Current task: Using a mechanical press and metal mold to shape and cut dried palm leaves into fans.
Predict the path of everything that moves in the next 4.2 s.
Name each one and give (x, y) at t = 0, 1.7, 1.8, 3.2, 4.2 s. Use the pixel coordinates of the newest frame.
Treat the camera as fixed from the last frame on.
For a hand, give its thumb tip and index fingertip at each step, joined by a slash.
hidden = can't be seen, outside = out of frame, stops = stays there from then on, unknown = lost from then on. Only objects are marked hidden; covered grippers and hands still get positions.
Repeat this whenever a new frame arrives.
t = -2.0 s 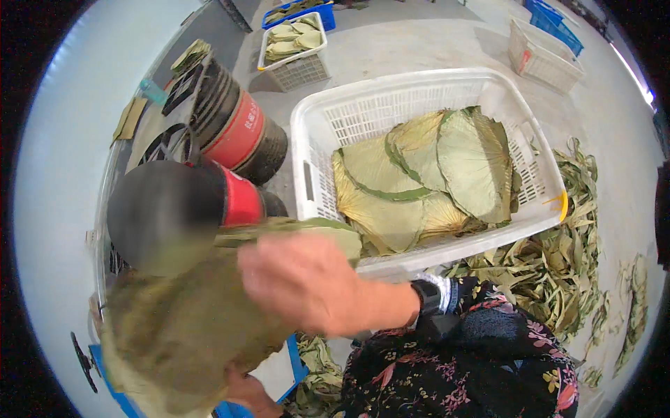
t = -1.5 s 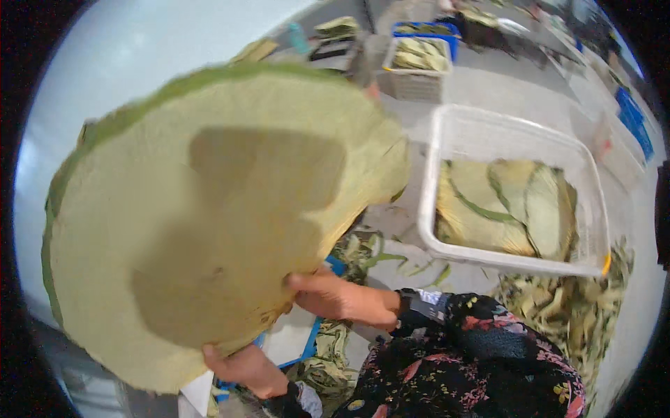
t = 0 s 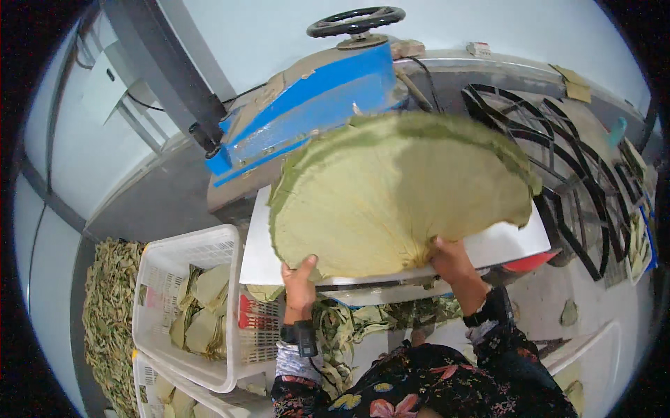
stack of dried fan-shaped leaves: (393, 193) (333, 186) (332, 183) (365, 205) (357, 213)
left hand: (310, 256)/(298, 240) (242, 268)/(238, 239) (247, 266)/(240, 238) (288, 251)/(274, 233) (378, 279)/(380, 256)
right hand: (435, 239)/(430, 212) (415, 215)/(420, 193) (415, 216)/(419, 194) (420, 227)/(418, 213) (407, 253)/(409, 249)

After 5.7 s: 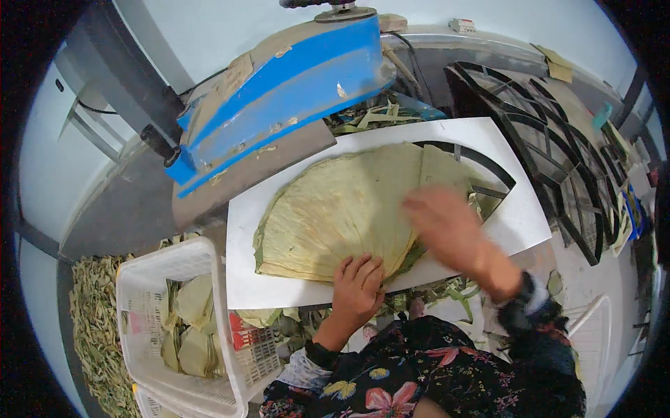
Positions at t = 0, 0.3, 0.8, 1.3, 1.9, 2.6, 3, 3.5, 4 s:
stack of dried fan-shaped leaves: (361, 209) (361, 208) (367, 208) (360, 215) (348, 216) (352, 227) (357, 227) (363, 221) (357, 217)
small black fan-shaped metal mold: (471, 176) (471, 176) (470, 171) (484, 168) (580, 163) (554, 146) stops
five-section black fan-shaped metal mold: (492, 92) (492, 92) (492, 92) (492, 92) (492, 92) (492, 92) (495, 95) (496, 92) (502, 45)
left hand: (382, 288)/(384, 268) (382, 287)/(385, 268) (381, 285)/(386, 266) (373, 287)/(368, 270) (367, 277)/(371, 264) (378, 281)/(376, 266) (378, 301)/(380, 271) (418, 270)/(405, 232) (416, 267)/(414, 227)
right hand: (427, 227)/(415, 208) (407, 217)/(415, 184) (452, 198)/(465, 174) (504, 185)/(508, 180) (585, 181)/(587, 179) (536, 109)/(541, 100) (510, 112)/(514, 105) (516, 95)/(518, 90) (526, 58)/(520, 57)

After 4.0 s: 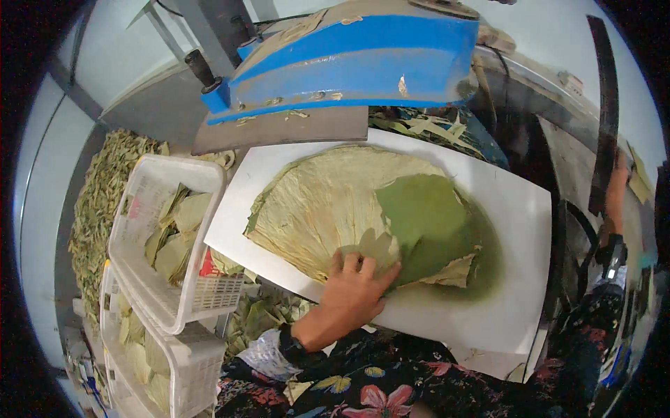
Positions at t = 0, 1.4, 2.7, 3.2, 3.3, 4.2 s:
five-section black fan-shaped metal mold: (605, 125) (458, 206) (361, 215) (379, 208) stops
left hand: (382, 299)/(401, 263) (385, 287)/(418, 273) (402, 292)/(418, 275) (396, 305)/(409, 292) (390, 319)/(404, 308) (350, 295)/(354, 284)
right hand: (620, 155)/(615, 150) (528, 252)/(540, 239) (403, 226)/(408, 215) (419, 214)/(424, 205) (415, 217)/(422, 206) (405, 211)/(412, 205)

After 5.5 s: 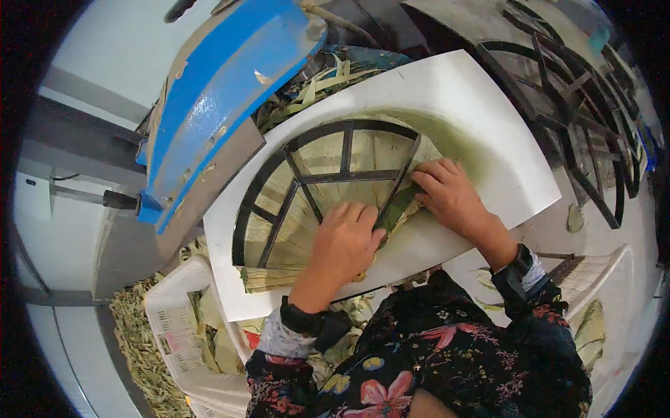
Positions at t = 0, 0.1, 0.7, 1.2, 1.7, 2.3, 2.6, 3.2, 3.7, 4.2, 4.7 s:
five-section black fan-shaped metal mold: (319, 193) (315, 193) (309, 195) (320, 185) (351, 156) (349, 138) (349, 140) (342, 132) (350, 143) (353, 159) (354, 178)
left hand: (377, 231)/(369, 210) (376, 233)/(368, 221) (370, 228)/(361, 226) (373, 234)/(368, 224) (362, 300)/(368, 292) (365, 286)/(337, 262) (367, 289)/(339, 263) (367, 287)/(342, 265) (356, 292)/(342, 273) (312, 282)/(303, 272) (117, 192)/(97, 206)
right hand: (425, 192)/(417, 177) (424, 192)/(416, 179) (430, 189)/(426, 182) (434, 185)/(426, 175) (365, 269)/(356, 257) (362, 254)/(354, 242) (367, 262)/(348, 251) (359, 253)/(341, 241) (365, 259)/(345, 249) (363, 282)/(337, 245) (359, 275)/(339, 254)

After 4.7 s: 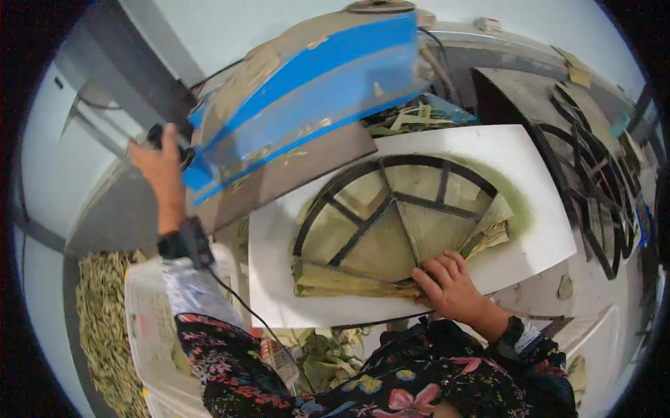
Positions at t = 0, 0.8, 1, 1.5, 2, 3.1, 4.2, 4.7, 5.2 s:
five-section black fan-shaped metal mold: (393, 214) (393, 214) (393, 214) (393, 214) (393, 214) (393, 214) (393, 214) (393, 214) (380, 204)
blue press swing arm with handwheel: (304, 96) (316, 136) (331, 152) (369, 155) (385, 159) (324, 146) (304, 91) stops
bunch of curved leaf trimmings: hidden hidden hidden hidden hidden hidden (481, 223) (318, 386) hidden
left hand: (174, 127)/(139, 132) (174, 208)/(166, 185) (152, 246)/(141, 210) (172, 196)/(187, 178) (201, 222)/(204, 198) (152, 188)/(162, 178) (398, 278)/(414, 257) (364, 378)/(359, 369) (409, 315)/(409, 295)
right hand: (424, 294)/(417, 270) (419, 299)/(416, 267) (404, 309)/(409, 255) (476, 231)/(445, 262) (498, 239)/(487, 268) (398, 255)/(402, 195) (477, 172)/(482, 175) (408, 398)/(402, 397) (407, 241)/(400, 210)

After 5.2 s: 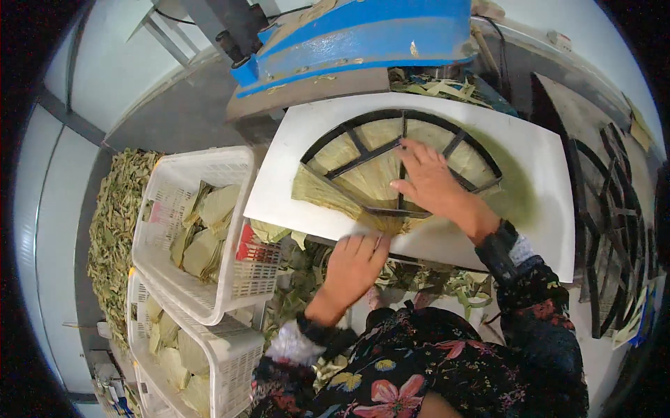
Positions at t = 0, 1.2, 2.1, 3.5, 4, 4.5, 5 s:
stack of dried fan-shaped leaves: (393, 172) (393, 172) (393, 172) (342, 193) (350, 218) (196, 322) (201, 314)
five-section black fan-shaped metal mold: (401, 162) (400, 163) (387, 187) (519, 158) hidden hidden hidden
left hand: (378, 257)/(384, 236) (304, 314)/(307, 304) (368, 178)/(384, 164) (312, 243)/(315, 237) (342, 264)/(342, 246) (225, 362)/(215, 349) (229, 363)/(213, 357)
right hand: (400, 184)/(401, 153) (424, 172)/(431, 144) (422, 192)/(427, 177) (355, 138)/(362, 125) (362, 175)/(362, 155) (341, 315)/(330, 309) (250, 338)/(234, 322)

